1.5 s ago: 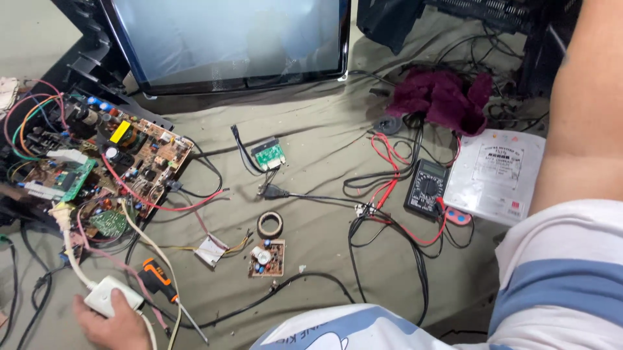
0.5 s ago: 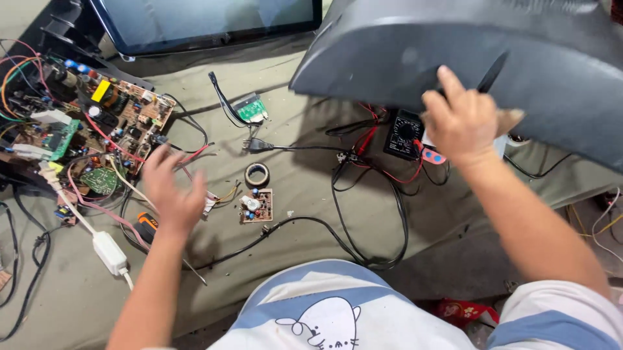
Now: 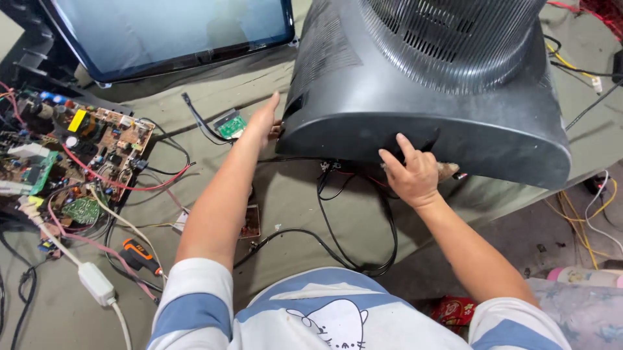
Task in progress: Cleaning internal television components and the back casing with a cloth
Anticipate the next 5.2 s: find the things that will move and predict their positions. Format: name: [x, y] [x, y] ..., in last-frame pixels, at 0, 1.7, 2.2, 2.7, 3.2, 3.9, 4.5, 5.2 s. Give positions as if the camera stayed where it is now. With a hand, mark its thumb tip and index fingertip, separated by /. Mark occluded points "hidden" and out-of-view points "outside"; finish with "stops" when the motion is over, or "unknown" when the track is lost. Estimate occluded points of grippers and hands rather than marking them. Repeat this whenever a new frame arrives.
dark gray TV back casing: [428, 78] [444, 83] [398, 90] [279, 101] [241, 85] [227, 65] [226, 81] [213, 97]
brown cleaning cloth: [444, 171] hidden hidden [421, 145] [397, 137] [394, 133] [394, 135] [352, 125]
left hand: [277, 93]/[275, 108] [293, 93]/[292, 105] [200, 130]/[205, 122] [94, 182]/[114, 176] [86, 183]/[103, 183] [89, 183]/[106, 190] [86, 190]/[103, 197] [251, 173]/[123, 127]

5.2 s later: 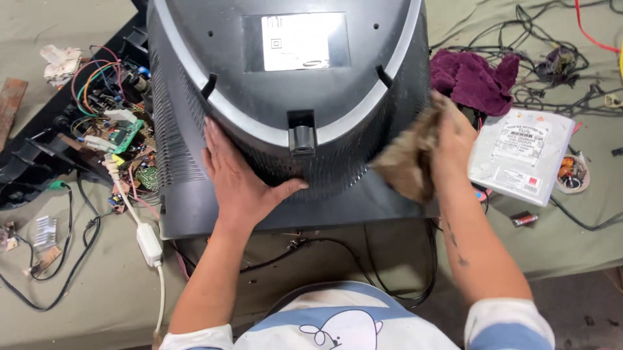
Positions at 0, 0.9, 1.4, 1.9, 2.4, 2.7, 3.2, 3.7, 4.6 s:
dark gray TV back casing: [292, 109] [293, 111] [290, 116] [298, 119] [292, 122] [289, 124] stops
brown cleaning cloth: [409, 157] [417, 70] [395, 108] [355, 155] [331, 164] [326, 170] [313, 180] [311, 187] [313, 193]
left hand: [306, 184]/[213, 121] [305, 180]/[219, 132] [305, 180]/[219, 131] [308, 180]/[220, 125] [308, 175]/[217, 124] [304, 174]/[216, 127] [305, 172]/[216, 125] [306, 177]/[214, 126] [284, 170]/[214, 124]
right hand: [439, 107]/[436, 96] [413, 80]/[420, 51] [370, 123]/[391, 80] [335, 159]/[347, 163] [318, 164]/[331, 167] [318, 168]/[332, 174] [315, 169]/[328, 174] [314, 174]/[327, 177] [312, 177]/[323, 180]

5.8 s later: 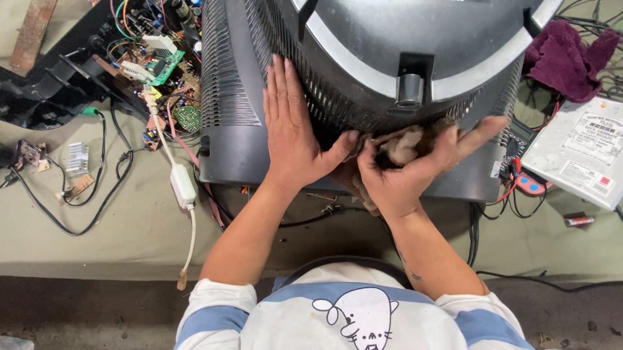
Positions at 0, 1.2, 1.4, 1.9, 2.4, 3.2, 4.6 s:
brown cleaning cloth: [389, 154] [408, 144] [410, 143] [399, 150] [406, 145] [377, 169] [384, 164]
left hand: [356, 134]/[289, 68] [354, 134]/[288, 71] [353, 134]/[289, 70] [353, 135]/[287, 70] [354, 134]/[287, 69] [342, 124]/[285, 68] [356, 134]/[286, 70]
right hand: [371, 136]/[458, 128] [379, 129]/[494, 129] [387, 124]/[508, 129] [373, 133]/[487, 126] [381, 128]/[501, 125] [362, 148]/[436, 113] [374, 136]/[480, 123]

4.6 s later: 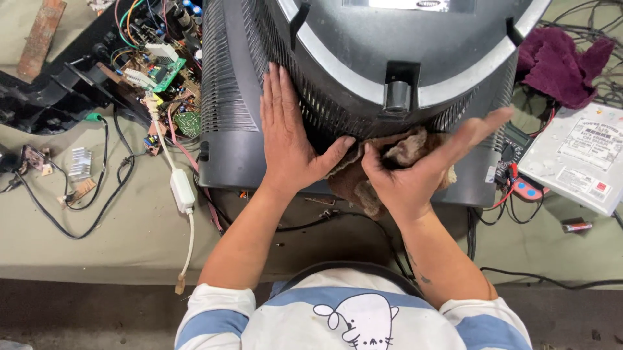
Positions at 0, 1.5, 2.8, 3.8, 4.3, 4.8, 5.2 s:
brown cleaning cloth: [380, 165] [392, 149] [390, 194] [373, 182] [376, 175] [376, 162] [376, 162]
left hand: [353, 136]/[284, 73] [365, 157]/[285, 74] [360, 142]/[285, 73] [350, 133]/[288, 70] stops
right hand: [371, 138]/[473, 125] [391, 125]/[521, 124] [389, 166]/[427, 148] [377, 151]/[386, 151] [383, 141]/[396, 145] [390, 129]/[401, 139] [390, 131]/[403, 141]

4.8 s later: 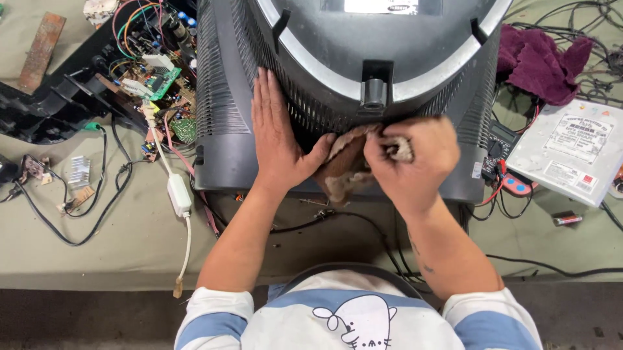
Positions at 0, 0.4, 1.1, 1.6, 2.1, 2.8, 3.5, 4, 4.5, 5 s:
brown cleaning cloth: [360, 160] [360, 160] [353, 170] [356, 170] [361, 181] [359, 180] [363, 160] [367, 156] [358, 162] [357, 165]
right hand: [372, 129]/[383, 138] [372, 131]/[384, 139] [366, 141]/[380, 146] [368, 139]/[382, 147] [369, 152]/[378, 152] [367, 151]/[377, 151] [381, 134]/[396, 137] [387, 130]/[403, 135] [375, 135]/[392, 139] [373, 139]/[389, 142]

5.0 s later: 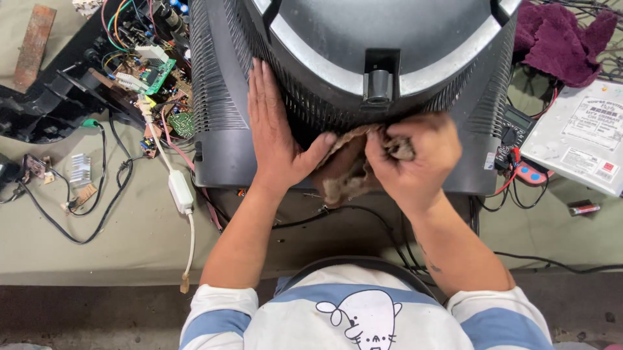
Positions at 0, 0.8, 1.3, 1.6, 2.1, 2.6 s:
brown cleaning cloth: [358, 159] [363, 163] [366, 157] [368, 154] [377, 146] [375, 155]
right hand: [375, 131]/[393, 135] [379, 129]/[396, 129] [382, 124]/[400, 127] [384, 122]/[402, 126] [399, 109]/[449, 94] [389, 107]/[528, 90]

